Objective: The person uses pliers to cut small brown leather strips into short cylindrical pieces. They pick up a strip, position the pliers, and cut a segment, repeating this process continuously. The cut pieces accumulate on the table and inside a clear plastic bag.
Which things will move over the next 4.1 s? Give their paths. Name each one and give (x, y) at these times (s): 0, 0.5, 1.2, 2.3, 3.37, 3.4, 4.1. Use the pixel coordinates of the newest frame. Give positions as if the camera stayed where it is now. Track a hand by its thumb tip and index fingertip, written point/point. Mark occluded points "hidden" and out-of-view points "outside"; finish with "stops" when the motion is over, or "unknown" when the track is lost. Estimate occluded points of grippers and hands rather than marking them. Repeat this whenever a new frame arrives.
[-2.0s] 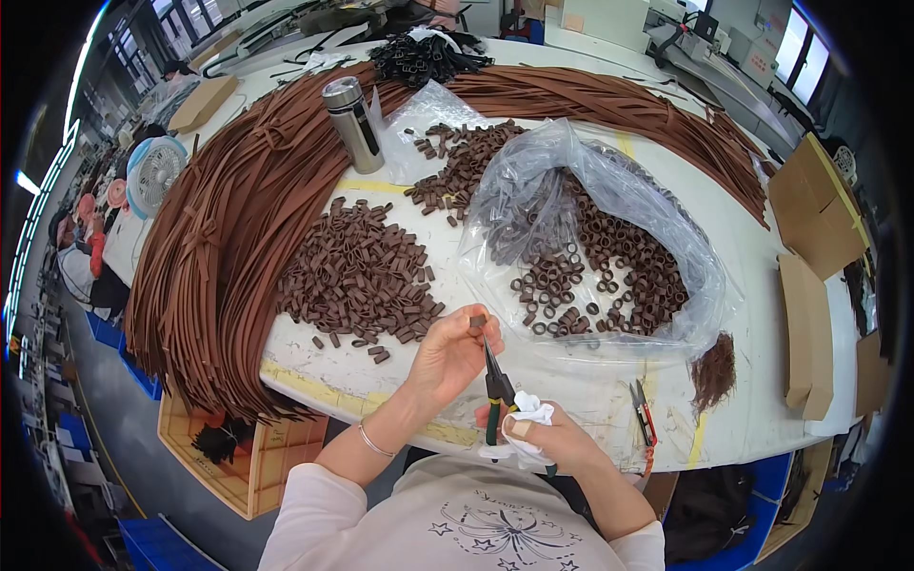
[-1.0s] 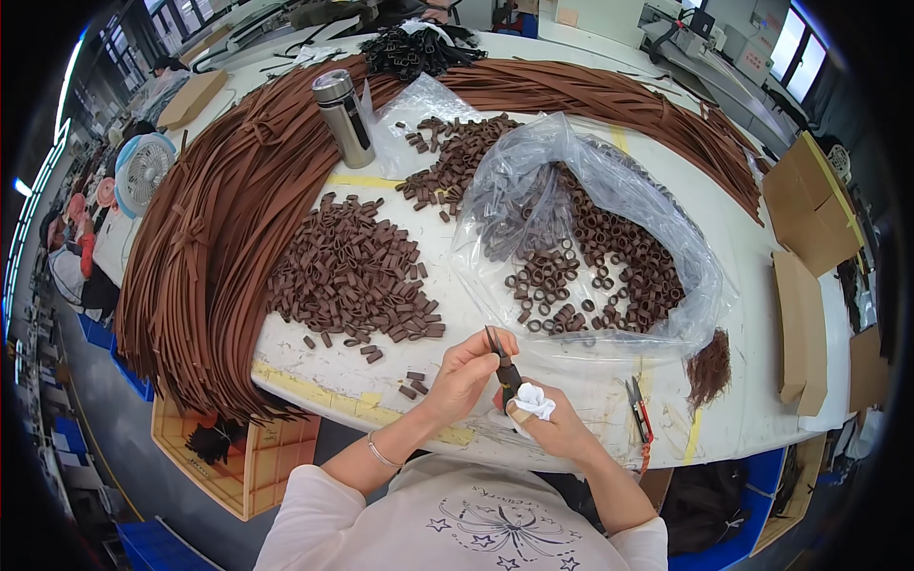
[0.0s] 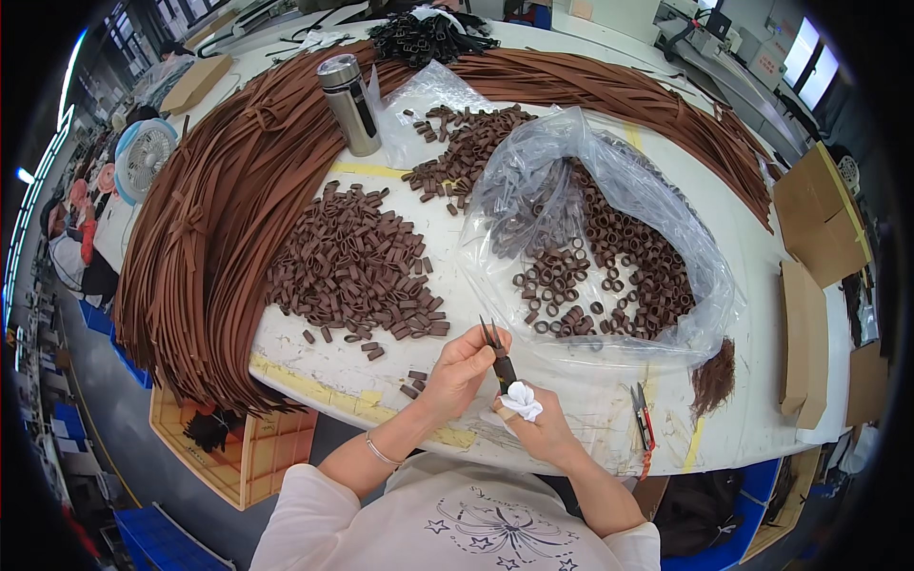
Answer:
green-handled pliers: (504, 368) (518, 371) (536, 400) (508, 405) (516, 418) (517, 417) (507, 384)
white cloth: (521, 401) (541, 409) (558, 436) (543, 440) (555, 438) (553, 437) (527, 408)
small brown leather loop: hidden hidden hidden (492, 343) (506, 403) (507, 402) (499, 369)
left hand: (491, 349)/(503, 348) (508, 345)/(516, 338) (423, 266)/(425, 259) (485, 351)/(508, 337) (495, 422)/(519, 397) (498, 423)/(519, 398) (500, 374)/(502, 363)
right hand: (497, 406)/(505, 410) (513, 411)/(504, 407) (529, 443)/(520, 435) (520, 447)/(495, 438) (529, 460)/(509, 432) (528, 459)/(509, 428) (500, 418)/(503, 405)

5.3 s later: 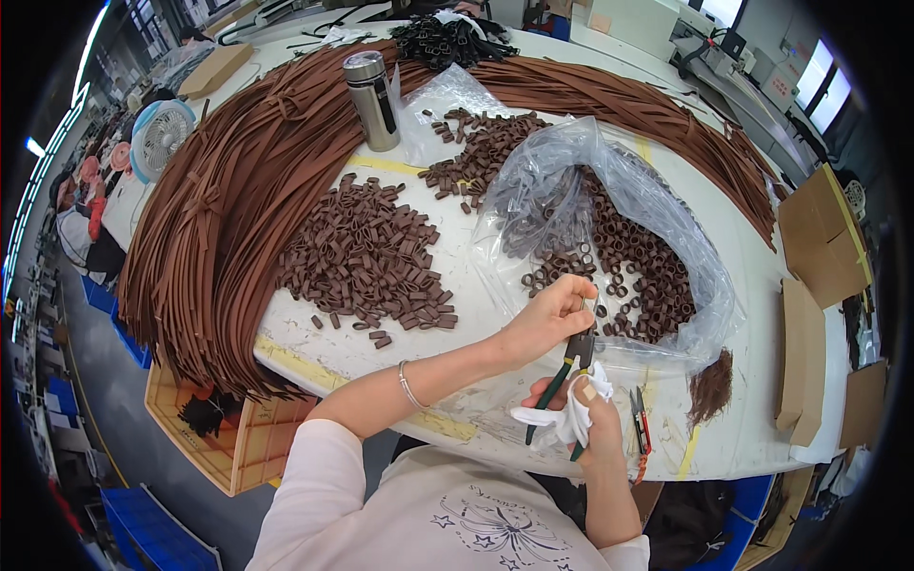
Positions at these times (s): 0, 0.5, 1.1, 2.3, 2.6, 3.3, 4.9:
green-handled pliers: (580, 350) (581, 386) (516, 398) (528, 380) (520, 379) stops
white cloth: (574, 410) (585, 431) (542, 426) (548, 419) (544, 413) (548, 411) (538, 398)
small brown leather loop: hidden hidden (469, 319) (516, 343) (504, 324) (518, 354) (519, 353)
left hand: (591, 316)/(592, 305) (487, 294)/(481, 287) (460, 330)/(471, 316) (508, 351)/(521, 338) (494, 321)/(508, 306) (505, 347)/(524, 324) (513, 348)/(528, 354)
right hand: (579, 379)/(554, 377) (570, 423)/(550, 411) (516, 435)/(507, 417) (529, 411)/(513, 420) (519, 419)/(507, 418) (525, 423)/(514, 405) (511, 400)/(510, 401)

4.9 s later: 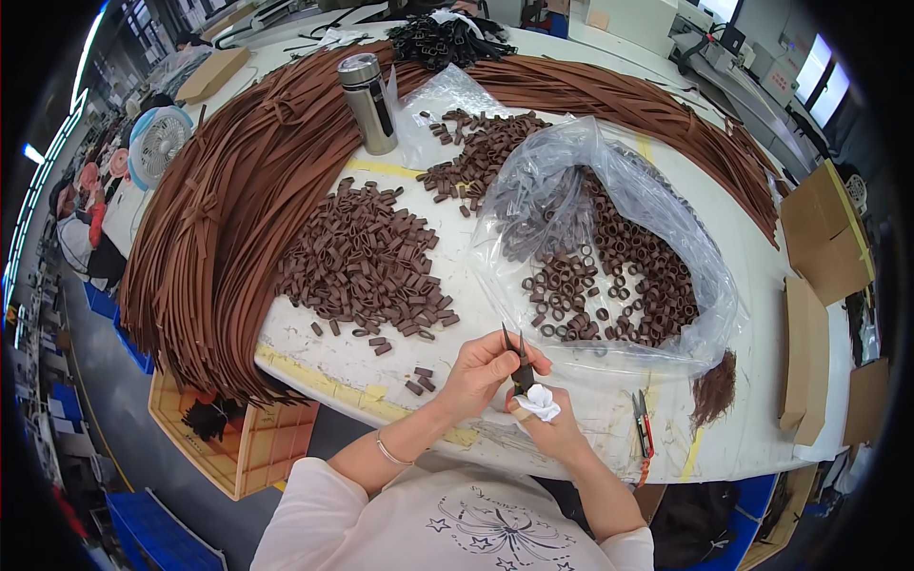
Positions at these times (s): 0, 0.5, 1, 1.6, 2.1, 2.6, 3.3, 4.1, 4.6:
green-handled pliers: (523, 377) (568, 391) (520, 409) (518, 403) (518, 406) (529, 387) (523, 375) (558, 389) (536, 403)
white cloth: (538, 403) (578, 428) (545, 439) (546, 433) (550, 428) (547, 415) (542, 405) (572, 428) (556, 437)
small brown leather loop: hidden hidden hidden (502, 344) (510, 385) (525, 373) (517, 356) hidden hidden
left hand: (512, 355)/(528, 359) (537, 283)/(551, 256) (461, 322)/(466, 315) (492, 345)/(518, 344) (505, 402)/(524, 382) (520, 377)/(533, 371) (516, 359)/(516, 355) (510, 270)/(529, 239) (442, 315)/(448, 307)
right hand: (512, 405)/(511, 406) (555, 425)/(538, 422) (520, 446)/(519, 428) (520, 442)/(503, 435) (522, 440)/(503, 429) (519, 418)/(520, 410) (516, 409)/(516, 407) (551, 425)/(539, 428) (528, 444)/(522, 439)

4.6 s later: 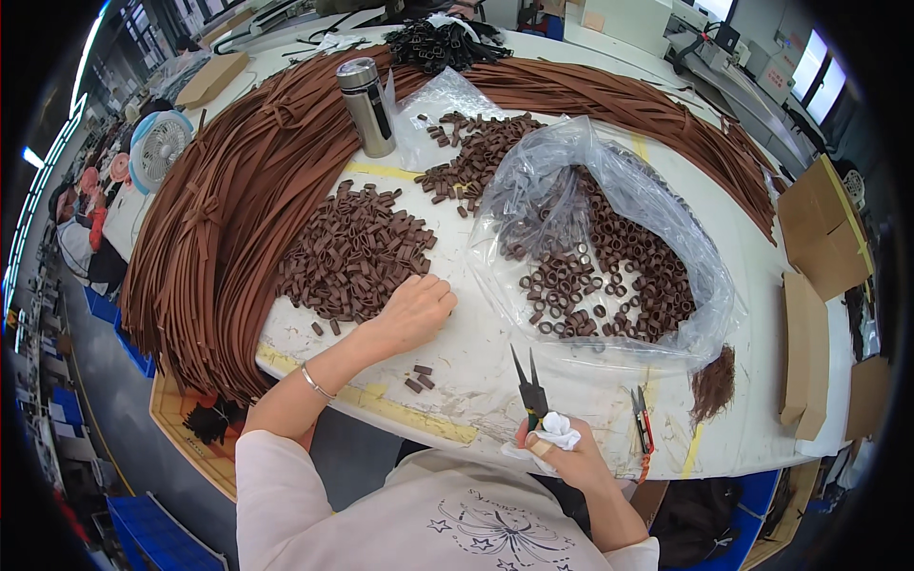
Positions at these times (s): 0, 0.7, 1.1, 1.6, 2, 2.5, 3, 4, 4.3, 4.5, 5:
green-handled pliers: (534, 400) (508, 400) (499, 431) (506, 422) (514, 408) (514, 393) (507, 385) (556, 374) (551, 401) (519, 408) (506, 411)
white cloth: (556, 433) (541, 437) (538, 464) (549, 443) (544, 428) (533, 414) (527, 413) (569, 413) (568, 432) (543, 437) (538, 449)
small brown leather loop: hidden (495, 343) (476, 375) (494, 402) (495, 391) (511, 383) (501, 368) hidden hidden hidden hidden
left hand: (440, 314)/(447, 307) (486, 339)/(508, 336) (484, 400)/(491, 375) (481, 421)/(510, 395) (493, 412)/(513, 389) (510, 384)/(519, 371) (495, 363)/(509, 364) (534, 275)/(540, 253) (425, 336)/(430, 326) (437, 334)/(439, 325) (484, 352)/(506, 350)
right hand: (527, 441)/(521, 435) (521, 440)/(497, 429) (526, 459)/(486, 449) (533, 457)/(500, 446) (517, 444)/(513, 420) (504, 419)/(506, 404) (498, 414)/(501, 405) (544, 410)/(533, 402) (539, 437)/(535, 429) (519, 442)/(517, 425) (524, 444)/(493, 441)

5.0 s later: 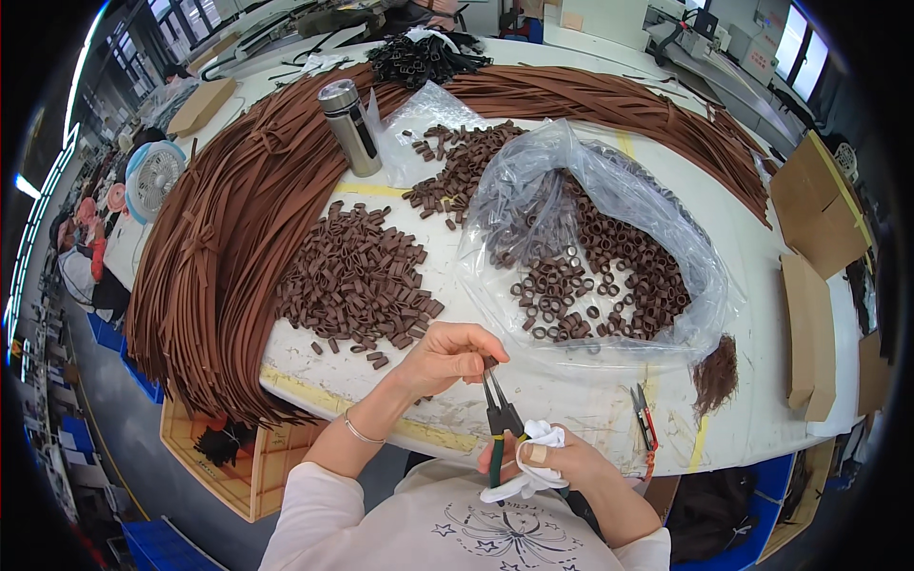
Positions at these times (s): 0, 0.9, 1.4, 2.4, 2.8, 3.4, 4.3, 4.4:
green-handled pliers: (503, 418) (519, 392) (530, 397) (526, 395) (531, 395) (545, 404) (530, 425) (528, 428)
white cloth: (537, 454) (544, 419) (550, 421) (542, 422) (549, 418) (567, 436) (557, 453) (554, 455)
small brown leather loop: (488, 363) (508, 369) (526, 378) (524, 379) (528, 382) hidden hidden hidden
left hand: (475, 362)/(498, 358) (498, 365)/(519, 366) (519, 371)/(537, 374) (513, 372)/(532, 374) (521, 376)/(537, 378) (552, 290)/(551, 248) (458, 374)/(459, 360) (457, 375)/(457, 362)
right hand: (521, 449)/(492, 448) (517, 425)/(510, 420) (522, 424)/(519, 422) (514, 421)/(516, 419) (519, 418)/(517, 416) (540, 444)/(526, 428) (533, 465)/(526, 444) (533, 466)/(526, 445)

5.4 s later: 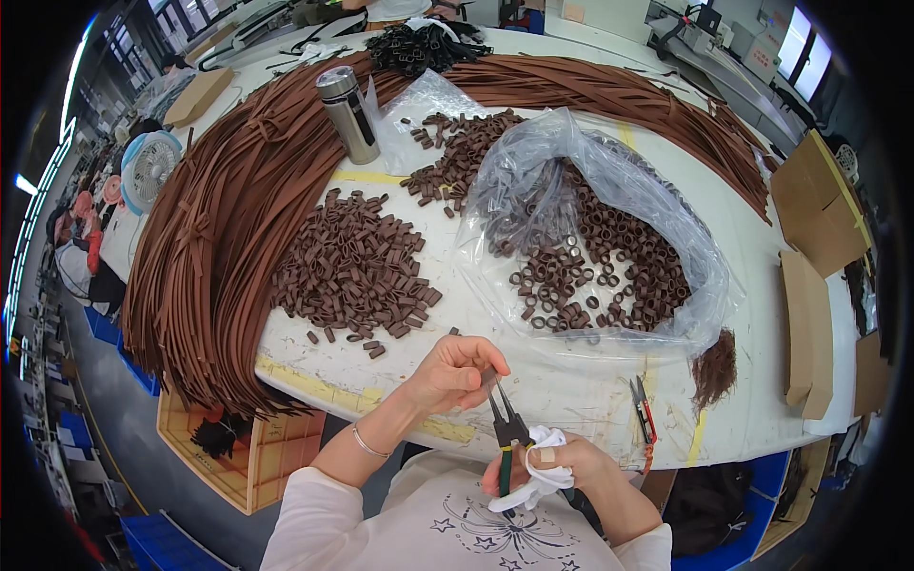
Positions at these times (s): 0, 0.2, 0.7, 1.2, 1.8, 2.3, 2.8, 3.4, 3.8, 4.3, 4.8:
green-handled pliers: (511, 431) (516, 409) (510, 402) (521, 397) (524, 376) (531, 374) (539, 386) (534, 400) (513, 403) (510, 410) (503, 433)
white cloth: (544, 463) (547, 447) (542, 440) (553, 437) (543, 400) (551, 405) (556, 429) (559, 433) (542, 442) (539, 448) (538, 467)
small brown leather loop: (487, 375) (506, 386) (497, 352) (514, 374) (517, 360) (523, 355) (546, 327) hidden hidden hidden hidden
small brown leather loop: hidden (462, 342) (462, 342) (462, 342) (462, 342) (462, 342) (462, 342) (466, 342) (494, 342) (498, 350) (485, 393)
left hand: (475, 376)/(505, 375) (494, 385)/(518, 381) (483, 340)/(508, 346) (509, 367)/(522, 374) (514, 357)/(524, 362) (522, 351)/(528, 354) (542, 330)/(547, 327) (455, 340)/(459, 332) (491, 355)/(490, 344) (493, 357)/(500, 341) (476, 401)/(500, 402)
right hand: (533, 452)/(500, 458) (533, 439)/(504, 439) (526, 432)/(499, 426) (538, 427)/(508, 420) (522, 408)/(518, 408) (528, 406)/(525, 411) (539, 417)/(532, 426) (534, 443)/(524, 438) (522, 439)/(500, 433) (518, 444)/(494, 438) (534, 457)/(487, 456)

